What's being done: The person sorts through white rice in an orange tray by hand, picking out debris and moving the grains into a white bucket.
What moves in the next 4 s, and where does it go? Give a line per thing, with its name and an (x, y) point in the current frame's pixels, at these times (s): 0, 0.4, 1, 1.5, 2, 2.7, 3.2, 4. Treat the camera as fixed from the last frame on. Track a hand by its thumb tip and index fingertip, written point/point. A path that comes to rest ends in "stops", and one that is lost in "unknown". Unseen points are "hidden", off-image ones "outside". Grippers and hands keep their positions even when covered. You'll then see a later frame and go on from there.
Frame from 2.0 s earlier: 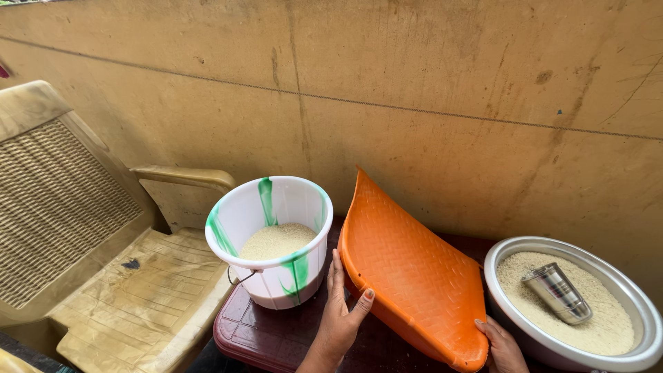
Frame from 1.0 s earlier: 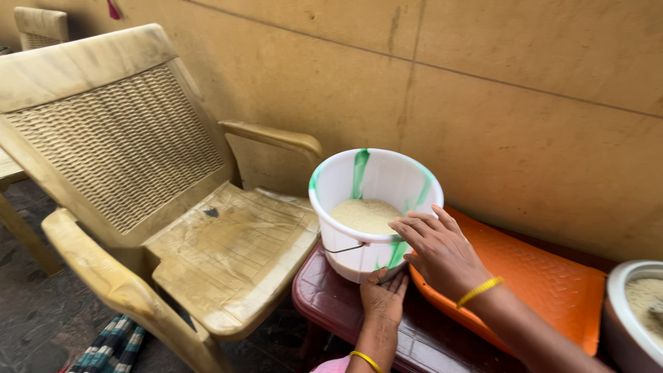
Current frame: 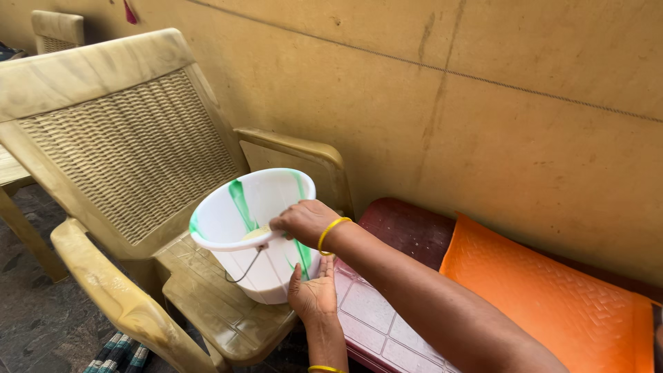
steel tumbler: outside outside outside outside outside outside (660, 289) outside
left hand: (297, 266)/(302, 256) (317, 268)/(322, 266) (565, 327)/(564, 298) outside outside (484, 285)/(473, 268) (482, 290)/(472, 266) (458, 271)/(451, 251)
right hand: (287, 229)/(285, 231) (372, 286)/(357, 237) outside outside outside outside outside/(641, 271) outside

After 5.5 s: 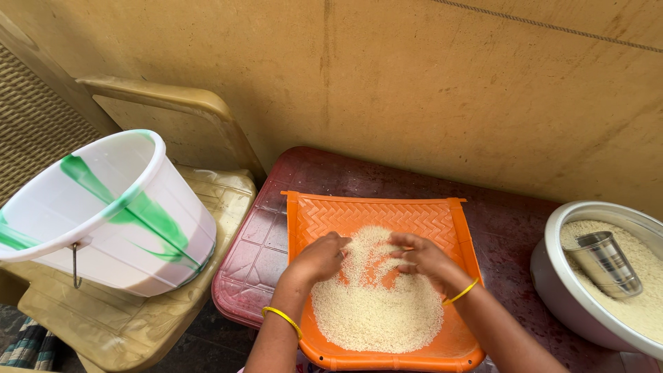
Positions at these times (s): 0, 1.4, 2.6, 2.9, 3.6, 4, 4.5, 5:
left hand: (343, 254)/(348, 242) (354, 253)/(379, 234) (388, 269)/(402, 257) (370, 249)/(381, 236) (359, 251)/(383, 225) (356, 247)/(379, 229) (359, 248)/(382, 234) (361, 260)/(388, 251)
right hand: (403, 259)/(391, 239) (390, 293)/(370, 278) (453, 275)/(442, 262) (478, 328)/(478, 276) (414, 272)/(411, 241) (432, 355)/(418, 342) (476, 255)/(465, 257) (512, 258)/(494, 246)

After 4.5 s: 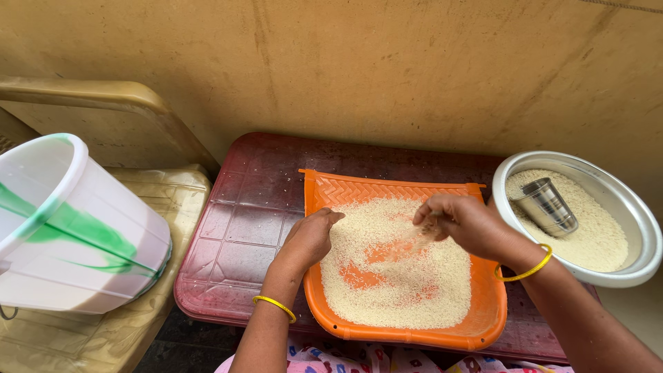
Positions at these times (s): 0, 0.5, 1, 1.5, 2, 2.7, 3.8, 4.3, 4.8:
left hand: (320, 232)/(342, 215) (324, 243)/(350, 230) (359, 278)/(359, 283) (336, 247)/(355, 232) (397, 300)/(419, 297) (341, 243)/(357, 231) (331, 248)/(355, 233) stops
right hand: (431, 220)/(422, 224) (462, 218)/(446, 209) (381, 311)/(366, 317) (441, 228)/(432, 211) (483, 297)/(471, 307) (471, 240)/(461, 218) (390, 297)/(371, 291) (468, 245)/(448, 239) (476, 243)/(457, 237)

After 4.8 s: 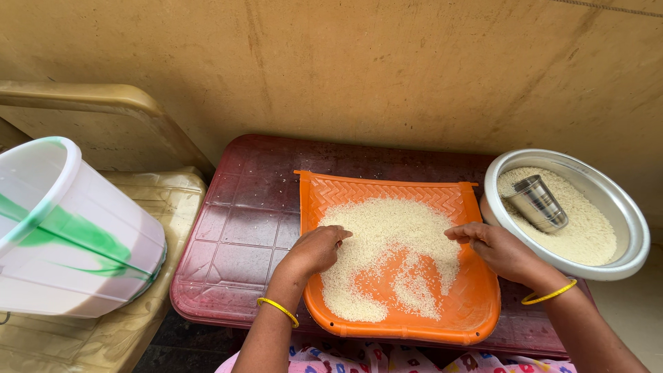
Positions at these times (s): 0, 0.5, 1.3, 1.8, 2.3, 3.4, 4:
left hand: (323, 251)/(349, 234) (326, 250)/(350, 232) (337, 251)/(348, 232) (327, 243)/(349, 226) (324, 239)/(349, 219) (336, 257)/(353, 254) (327, 249)/(347, 247)
right hand: (470, 241)/(451, 236) (458, 250)/(437, 234) (343, 279)/(330, 258) (464, 235)/(452, 219) (379, 317)/(360, 312) (383, 260)/(381, 261) (372, 266)/(375, 264)

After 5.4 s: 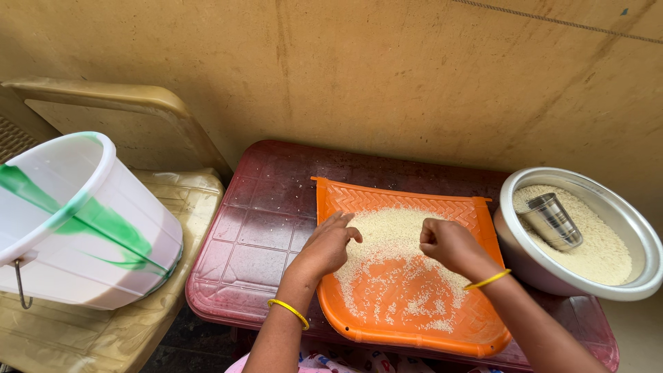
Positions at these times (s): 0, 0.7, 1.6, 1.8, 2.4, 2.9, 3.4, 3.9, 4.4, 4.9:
left hand: (336, 246)/(360, 243) (326, 227)/(333, 201) (325, 227)/(335, 205) (326, 226)/(336, 207) (330, 230)/(344, 216) (356, 240)/(373, 228) (413, 252)/(443, 236) (341, 253)/(352, 232) (420, 312)/(448, 300) (348, 234)/(359, 208)
right hand: (423, 248)/(429, 246) (463, 241)/(453, 218) (351, 251)/(337, 239) (361, 319)/(358, 312) (475, 226)/(462, 222) (474, 247)/(460, 227) (467, 243)/(456, 221) (462, 246)/(452, 224) (459, 248)/(448, 225) (460, 251)/(450, 229)

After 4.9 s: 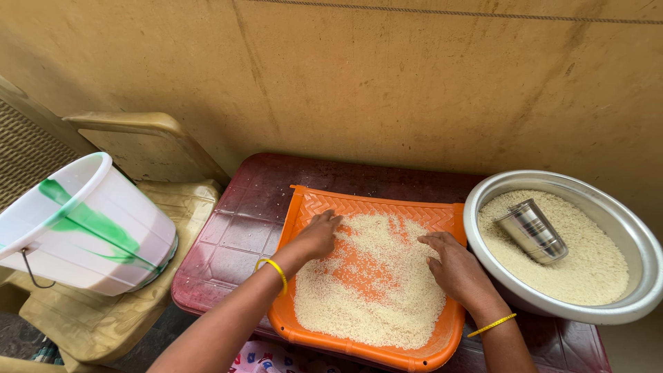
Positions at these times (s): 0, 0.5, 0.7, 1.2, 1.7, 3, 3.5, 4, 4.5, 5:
orange plastic winnowing tray: (370, 276) (370, 276) (370, 276) (370, 276) (370, 276) (372, 278) (359, 255) (355, 259) (346, 269) (352, 271)
left hand: (325, 240)/(341, 215) (374, 311)/(411, 301) (315, 273)/(338, 255) (374, 286)/(382, 255) (316, 285)/(319, 267) (295, 247)/(302, 243) (271, 243)/(282, 239) (269, 214)/(291, 215) (251, 238)/(277, 239) (248, 249)/(278, 244)
right hand: (429, 262)/(422, 239) (429, 263)/(421, 240) (427, 265)/(420, 244) (425, 263)/(419, 243) (426, 265)/(417, 243) (445, 292)/(483, 266) (458, 287)/(442, 271) (454, 285)/(432, 268) (455, 280)/(428, 261) (471, 279)/(439, 260)

